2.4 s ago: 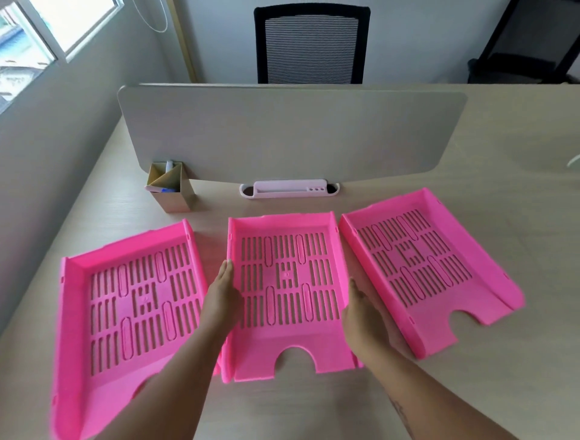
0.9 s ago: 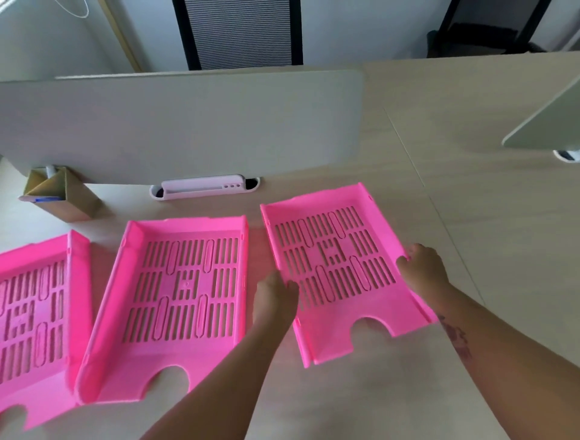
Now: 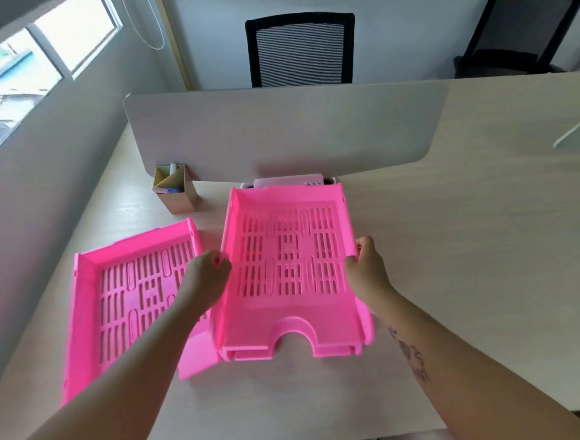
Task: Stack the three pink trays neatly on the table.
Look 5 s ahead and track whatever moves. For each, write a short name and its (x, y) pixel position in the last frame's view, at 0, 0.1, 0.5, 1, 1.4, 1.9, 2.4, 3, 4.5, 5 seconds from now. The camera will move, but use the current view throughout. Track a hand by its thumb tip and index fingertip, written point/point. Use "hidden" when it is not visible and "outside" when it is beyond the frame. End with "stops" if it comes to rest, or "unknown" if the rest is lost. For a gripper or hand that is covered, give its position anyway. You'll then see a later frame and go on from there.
pink slotted paper tray: (292, 286) (292, 286) (292, 286) (293, 285) (325, 276) (334, 275) (334, 275) (334, 275) (334, 275) (335, 280)
pink slotted paper tray: (290, 263) (292, 268) (290, 267) (292, 267) (325, 258) (332, 258) (332, 258) (332, 258) (332, 258) (334, 264)
pink slotted paper tray: (143, 310) (143, 310) (143, 310) (143, 310) (143, 310) (143, 310) (155, 307) (154, 290) (331, 245) (332, 245)
left hand: (222, 257)/(222, 275) (227, 262)/(228, 280) (225, 263)/(230, 276) (233, 263)/(235, 276) (268, 249)/(276, 264) (212, 251)/(208, 249) (73, 355)/(61, 353) (44, 345)/(41, 345) (271, 255)/(273, 257) (286, 278)/(284, 263)
right hand: (354, 256)/(351, 248) (355, 262)/(354, 253) (349, 261)/(349, 253) (351, 263)/(355, 251) (386, 257)/(389, 248) (324, 223)/(331, 208) (191, 286)/(197, 271) (205, 272)/(207, 271) (412, 253)/(405, 255) (411, 262)/(399, 270)

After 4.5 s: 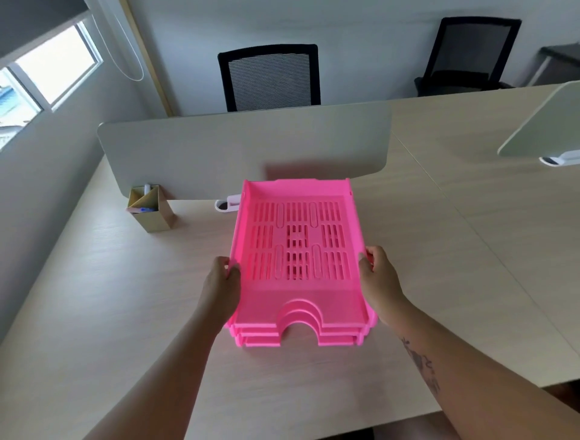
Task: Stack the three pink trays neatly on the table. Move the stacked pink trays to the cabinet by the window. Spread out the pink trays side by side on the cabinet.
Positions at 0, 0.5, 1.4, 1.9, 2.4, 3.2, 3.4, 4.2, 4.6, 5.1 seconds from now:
pink slotted paper tray: (299, 283) (300, 284) (299, 268) (237, 303) outside hidden hidden hidden hidden hidden
pink slotted paper tray: (299, 269) (299, 270) (296, 251) (222, 282) outside hidden hidden hidden hidden hidden
pink slotted paper tray: (297, 252) (296, 254) (294, 233) (215, 266) hidden hidden hidden hidden hidden hidden
left hand: (235, 262)/(238, 265) (249, 282)/(248, 270) (241, 285)/(251, 281) (179, 394)/(183, 377) unknown
right hand: (362, 252)/(357, 255) (360, 260)/(353, 269) (354, 271)/(346, 274) (314, 274)/(297, 269) outside unknown

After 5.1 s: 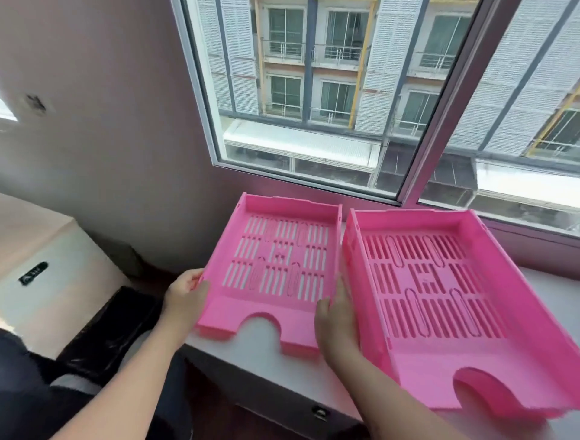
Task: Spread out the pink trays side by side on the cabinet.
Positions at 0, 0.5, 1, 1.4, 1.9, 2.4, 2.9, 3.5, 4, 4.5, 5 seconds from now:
pink slotted paper tray: (426, 313) (426, 313) (426, 313) (426, 313) (426, 313) (426, 309) (414, 301) (416, 294) (429, 299) (403, 289) (398, 289)
pink slotted paper tray: (433, 296) (433, 296) (470, 298) outside outside outside (561, 352) (547, 333) stops
left hand: (206, 282)/(212, 273) (351, 263)/(339, 248) (416, 295)/(422, 304) outside (542, 350)/(521, 304) (495, 373)/(457, 334) (466, 373)/(443, 333) (473, 360)/(438, 321) (491, 362)/(458, 327) (340, 277)/(319, 251) (337, 275)/(329, 245)
right hand: (327, 300)/(338, 277) (477, 247)/(477, 233) outside outside outside outside outside (554, 363)/(557, 332) (538, 373)/(523, 346) (457, 316)/(482, 290) (465, 322)/(485, 290)

